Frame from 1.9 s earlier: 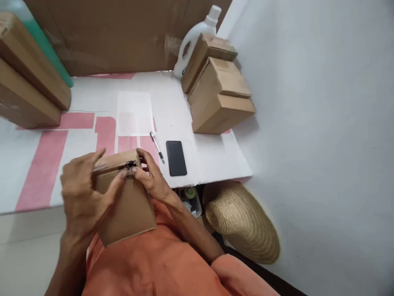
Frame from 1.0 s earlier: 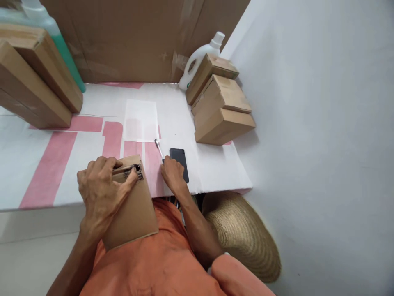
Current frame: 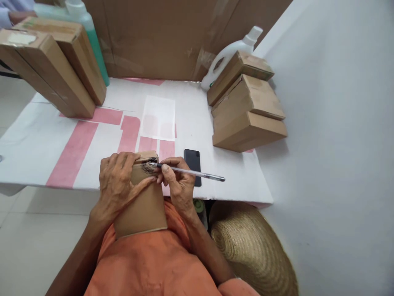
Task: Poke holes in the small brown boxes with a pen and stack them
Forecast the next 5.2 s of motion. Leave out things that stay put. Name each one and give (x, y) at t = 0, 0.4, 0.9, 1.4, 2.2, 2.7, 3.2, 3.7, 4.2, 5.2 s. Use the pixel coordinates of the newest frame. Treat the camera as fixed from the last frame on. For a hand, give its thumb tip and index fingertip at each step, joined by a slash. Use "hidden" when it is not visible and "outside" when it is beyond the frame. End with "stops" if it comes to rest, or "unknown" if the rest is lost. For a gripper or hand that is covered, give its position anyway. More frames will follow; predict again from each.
plain brown cardboard box: (139, 199) (138, 199) (139, 199) (141, 200) (141, 200) (141, 204) (124, 223) (129, 214) (129, 213) (141, 199)
white and black pen: (188, 172) (183, 173) (190, 172) (174, 144) (173, 155) stops
black smartphone: (193, 165) (193, 165) (193, 165) (193, 165) (192, 165) (185, 178) (145, 196) (153, 189) (154, 188) (190, 167)
left hand: (153, 174)/(140, 159) (151, 172)/(140, 160) (154, 173)/(139, 159) (152, 171)/(139, 156) (151, 170)/(139, 156) (148, 168)/(138, 157) (135, 163)/(138, 163) (134, 166)/(139, 158) (134, 165)/(137, 161) (152, 168)/(140, 150)
right hand: (162, 164)/(161, 166) (156, 165)/(154, 168) (161, 169)/(161, 175) (169, 158)/(171, 160) (185, 169)/(193, 166) (187, 185)/(165, 181) (155, 177)/(137, 190) (163, 172)/(149, 186) (164, 171)/(150, 183) (196, 159)/(194, 171)

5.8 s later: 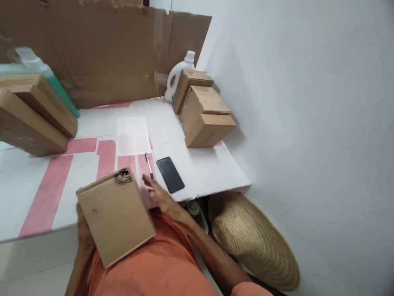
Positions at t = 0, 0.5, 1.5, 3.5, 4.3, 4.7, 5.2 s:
plain brown cardboard box: (116, 217) (106, 224) (82, 163) (224, 142) stops
narrow brown box with white label: (28, 126) (28, 126) (28, 126) (50, 128) (110, 171) (119, 175) (129, 196)
left hand: (88, 204)/(87, 199) (50, 216)/(73, 196) (78, 185)/(82, 173) (74, 160)/(75, 155) (132, 204)/(120, 188) (124, 202)/(118, 186) (128, 192)/(114, 162)
right hand: (149, 196)/(142, 177) (143, 178)/(122, 196) (111, 163)/(114, 152) (82, 139)/(86, 137) (142, 167)/(133, 173) (163, 154)/(143, 159) (140, 153)/(132, 161)

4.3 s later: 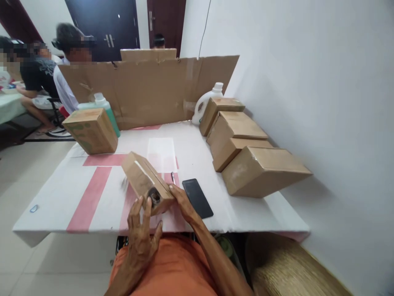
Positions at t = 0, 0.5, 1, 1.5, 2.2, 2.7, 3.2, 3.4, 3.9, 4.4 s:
narrow brown box with white label: (148, 183) (157, 191) (163, 211) (162, 216) (155, 223) (161, 223) stops
white and black pen: (173, 178) (173, 178) (173, 178) (173, 178) (173, 178) (174, 184) (198, 184) (187, 191) (187, 190) (193, 183)
left hand: (157, 220)/(150, 201) (152, 215)/(152, 198) (157, 206)/(150, 176) (157, 209)/(145, 177) (139, 188)/(139, 177) (147, 188)/(146, 178) (157, 199)/(148, 178) stops
right hand: (170, 185)/(160, 189) (191, 174)/(171, 177) (170, 171)/(161, 177) (155, 177)/(157, 170) (137, 185)/(145, 174) (170, 196)/(174, 193) (179, 178)/(178, 178) (167, 186)/(164, 187) (166, 188)/(165, 192) (180, 173)/(176, 174)

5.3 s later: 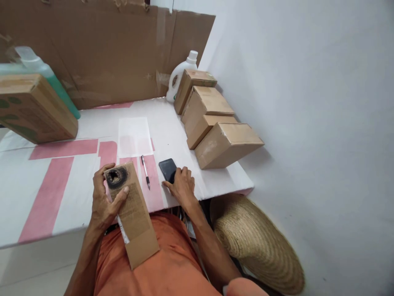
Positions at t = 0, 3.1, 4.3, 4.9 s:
narrow brown box with white label: (132, 215) (130, 211) (113, 216) (122, 174)
left hand: (127, 186)/(113, 165) (123, 178)/(113, 162) (91, 231)/(110, 212) (115, 205)/(111, 183)
right hand: (163, 180)/(173, 173) (172, 169)/(172, 181) (137, 185)/(124, 187) unknown

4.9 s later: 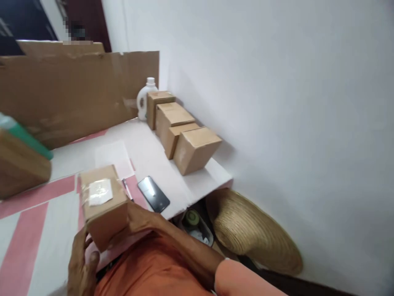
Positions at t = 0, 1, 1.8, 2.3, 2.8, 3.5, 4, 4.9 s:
narrow brown box with white label: (103, 206) (213, 162) stops
brown box with green coconut print: (20, 164) (20, 164) outside (2, 203) (35, 253) (48, 253) (47, 209) (80, 283)
left hand: (99, 242)/(93, 219) (176, 195)/(171, 178) unknown

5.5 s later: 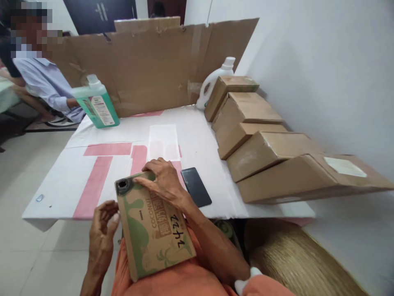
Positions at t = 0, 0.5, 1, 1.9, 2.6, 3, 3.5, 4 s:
brown box with green coconut print: (154, 226) (148, 228) (162, 230) (156, 225) (155, 229) (156, 229) stops
white and black pen: (171, 171) (171, 171) (171, 171) (176, 162) (180, 200) (191, 192) (169, 154) (167, 163)
left hand: (119, 210)/(113, 200) (119, 195)/(114, 183) (133, 191)/(129, 179) (136, 196)/(129, 183) (149, 205)/(132, 181) (148, 205)/(131, 181) (145, 203)/(128, 180) (146, 201)/(127, 179)
right hand: (131, 180)/(141, 176) (117, 192)/(139, 175) (127, 192)/(148, 174) (174, 170)/(179, 177) (150, 201)/(144, 201) (160, 191)/(157, 194) (170, 165)/(173, 163) (182, 182)/(185, 176)

